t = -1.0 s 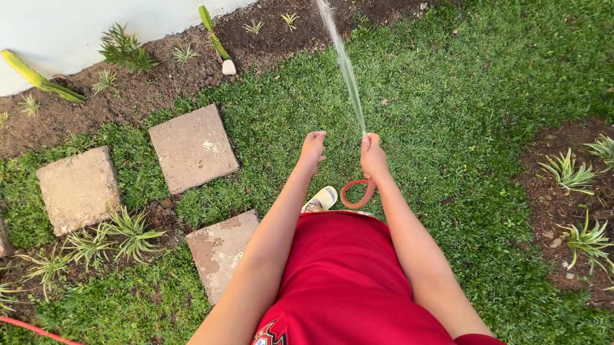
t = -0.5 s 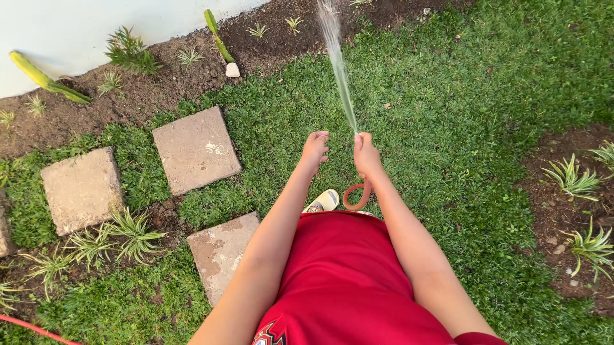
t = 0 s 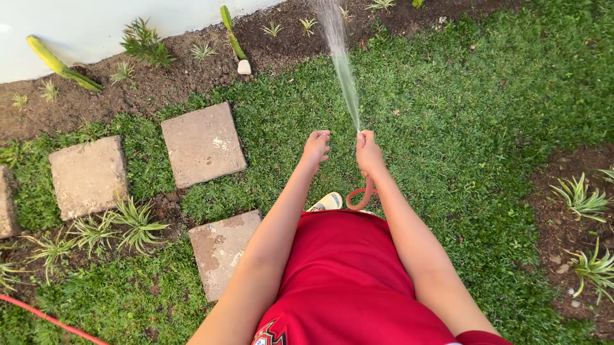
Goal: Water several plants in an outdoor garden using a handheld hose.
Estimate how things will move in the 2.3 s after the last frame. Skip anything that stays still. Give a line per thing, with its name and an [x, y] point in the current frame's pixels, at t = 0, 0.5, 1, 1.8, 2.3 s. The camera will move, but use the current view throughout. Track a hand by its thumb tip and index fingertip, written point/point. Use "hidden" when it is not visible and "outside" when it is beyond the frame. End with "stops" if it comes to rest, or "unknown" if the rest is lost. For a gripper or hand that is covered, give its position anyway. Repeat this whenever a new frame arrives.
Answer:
orange garden hose: [369, 186] [360, 184] [360, 184] [361, 194] [363, 201]
right hand: [359, 135]/[362, 136] [338, 136]/[340, 137] [338, 137]/[341, 139] [341, 148]/[343, 150] [347, 157]/[350, 158]

